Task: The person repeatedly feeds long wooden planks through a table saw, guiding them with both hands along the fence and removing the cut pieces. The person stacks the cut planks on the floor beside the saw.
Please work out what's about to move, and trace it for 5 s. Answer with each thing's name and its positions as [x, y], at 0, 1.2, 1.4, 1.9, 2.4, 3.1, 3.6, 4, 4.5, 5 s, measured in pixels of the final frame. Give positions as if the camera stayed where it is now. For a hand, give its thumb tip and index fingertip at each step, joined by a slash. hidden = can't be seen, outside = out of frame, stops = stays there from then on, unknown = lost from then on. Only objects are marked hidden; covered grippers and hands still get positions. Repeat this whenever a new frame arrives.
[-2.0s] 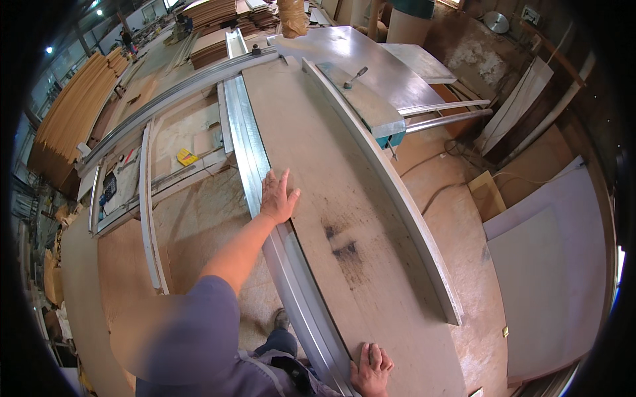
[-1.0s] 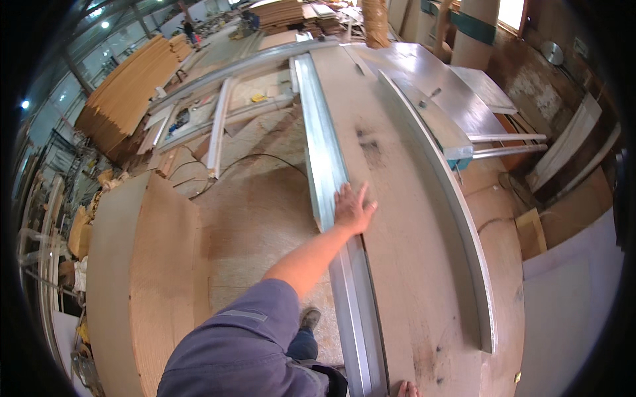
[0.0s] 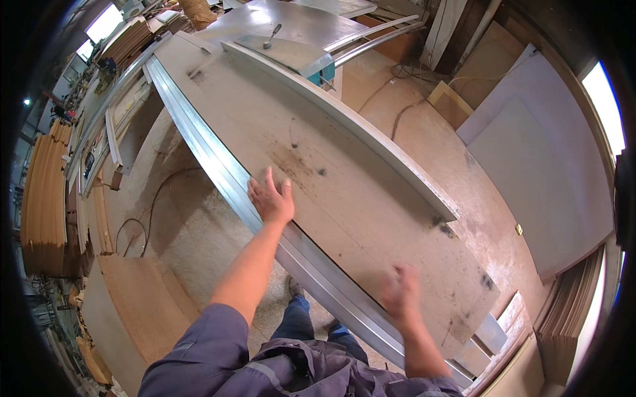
long wide wooden board: [273, 139] [318, 190] [329, 203] [353, 235] [367, 245] [379, 264] [373, 249] [369, 250] [352, 249] [339, 208]
narrow wooden strip: hidden hidden hidden hidden hidden hidden [471, 309] [471, 309] [471, 309] [459, 244]
aluminium sliding saw carriage with crosscut frame: [219, 164] [258, 220] [263, 232] [293, 272] [307, 286] [303, 291] [318, 310] [312, 308] [242, 178] [242, 178]
left hand: [287, 182]/[266, 169] [327, 229]/[294, 216] [374, 281]/[344, 267] [373, 288]/[350, 274] [373, 290]/[361, 273] unknown
right hand: [385, 277]/[394, 269] [448, 345]/[445, 357] [448, 344]/[445, 355] [446, 348]/[443, 359] [443, 350]/[440, 360] [444, 353]/[439, 362] [441, 354]/[435, 362] [436, 354]/[432, 362] [427, 356]/[430, 356] [492, 277]/[503, 265]

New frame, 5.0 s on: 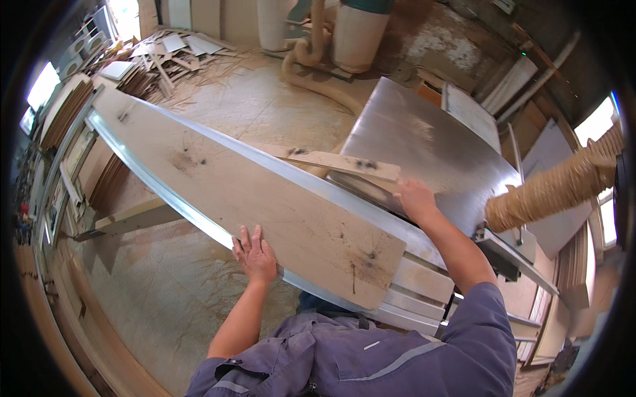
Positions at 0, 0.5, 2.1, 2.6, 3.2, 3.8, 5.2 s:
long wide wooden board: [234, 189] [192, 170] [162, 131] stops
narrow wooden strip: [303, 156] [280, 151] [263, 106] [217, 90] [67, 117] hidden hidden
left hand: [265, 244]/[259, 229] [274, 241]/[267, 226] [262, 102]/[270, 108] [268, 97]/[266, 101] [39, 111]/[48, 104] unknown

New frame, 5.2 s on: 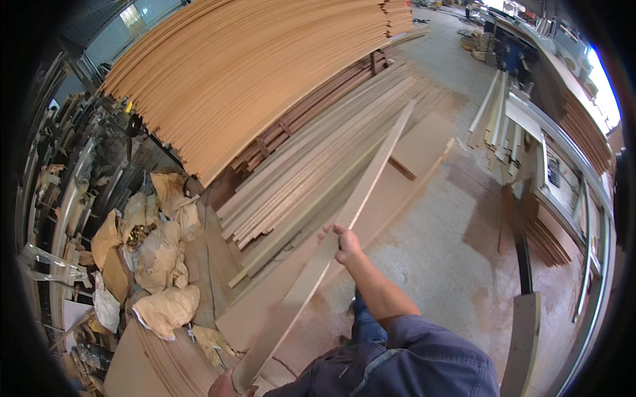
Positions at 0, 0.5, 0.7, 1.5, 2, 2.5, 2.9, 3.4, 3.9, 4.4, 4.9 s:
long wide wooden board: hidden hidden hidden hidden hidden hidden hidden hidden hidden [549, 386] [558, 372]
narrow wooden strip: [343, 226] [318, 174] [301, 164] hidden hidden hidden hidden hidden hidden hidden hidden
aluminium sliding saw carriage with crosscut frame: [596, 228] [596, 228] [596, 228] [596, 228] [596, 228] [596, 228] [596, 228] [596, 228] [596, 228] [596, 228] [561, 355]
left hand: [255, 387]/[233, 369] [238, 254]/[225, 243] [224, 235]/[214, 225] [404, 302]/[407, 294] [447, 371]/[450, 363] outside unknown
right hand: [335, 226]/[325, 228] [338, 215]/[344, 212] [401, 256]/[407, 252] outside outside outside unknown

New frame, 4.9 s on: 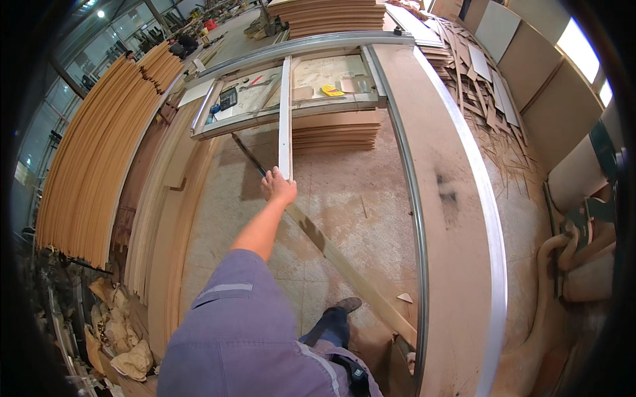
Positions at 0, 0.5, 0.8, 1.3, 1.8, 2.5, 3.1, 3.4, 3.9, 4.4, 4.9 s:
long wide wooden board: [459, 253] [462, 256] [438, 301] [440, 322] [455, 308] [455, 308] [455, 308] [455, 308] [455, 308] [455, 308] [437, 281]
aluminium sliding saw carriage with crosscut frame: [419, 233] [422, 230] [392, 248] [401, 272] [432, 310] [413, 292] [419, 292] [417, 278] [408, 263] [405, 227] [401, 214]
left hand: [294, 183]/[275, 168] [297, 170]/[283, 167] [294, 164]/[284, 166] [304, 176]/[302, 178] [338, 193]/[334, 191] [320, 191]/[314, 189] [313, 177]/[305, 177] [306, 177]/[300, 168] [306, 174]/[292, 171] [301, 174]/[288, 169] [297, 181]/[284, 177]
right hand: outside outside [400, 396]/[431, 394] [403, 395]/outside [328, 377]/[342, 387] [297, 365]/[302, 375] [268, 380]/[276, 390] [301, 394]/outside [310, 385]/[322, 393] [374, 348]/[399, 348] [402, 316]/[433, 302]

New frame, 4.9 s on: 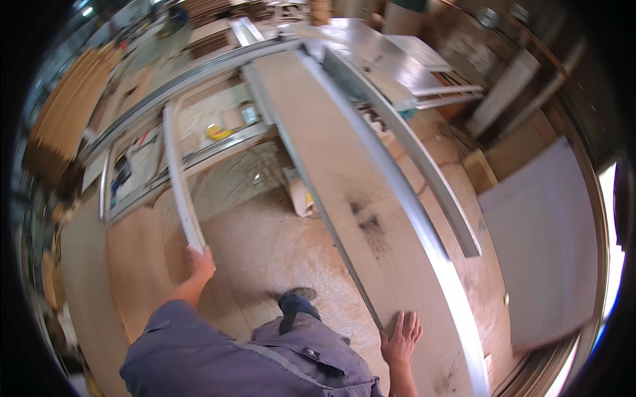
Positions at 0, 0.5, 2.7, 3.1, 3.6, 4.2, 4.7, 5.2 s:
long wide wooden board: [388, 258] hidden [390, 226] [388, 224] [384, 224] [382, 216] stops
aluminium sliding saw carriage with crosscut frame: [333, 238] [336, 200] [348, 219] [342, 202] [338, 195] [336, 189] [338, 197] [346, 208]
left hand: [208, 247]/[193, 246] [217, 251]/[197, 252] [370, 175]/[344, 159] [370, 173]/[344, 159] [368, 174]/[342, 160] [365, 169]/[340, 156] [362, 167]/[337, 153] [364, 179]/[340, 166]

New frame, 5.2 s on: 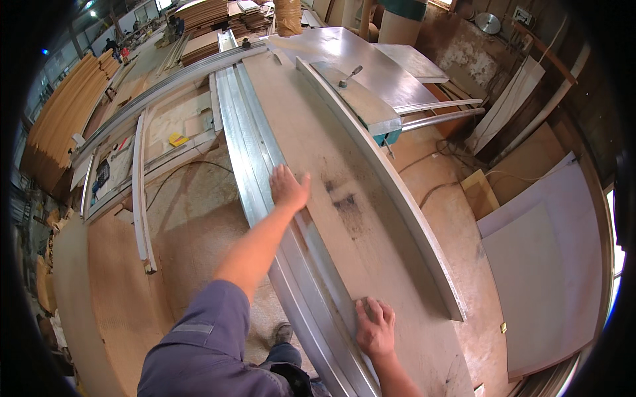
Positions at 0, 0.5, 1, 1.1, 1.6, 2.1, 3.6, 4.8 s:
long wide wooden board: [368, 238] [389, 281] [398, 308] [399, 313] [409, 363] outside outside outside
aluminium sliding saw carriage with crosscut frame: [273, 203] [297, 265] [306, 297] [303, 298] [330, 371] outside outside outside
left hand: [307, 177]/[282, 165] [352, 270]/[320, 249] [347, 263]/[315, 241] [346, 262]/[314, 242] outside/[375, 394] outside outside outside
right hand: [364, 324]/[359, 307] [363, 342]/[372, 324] outside stops

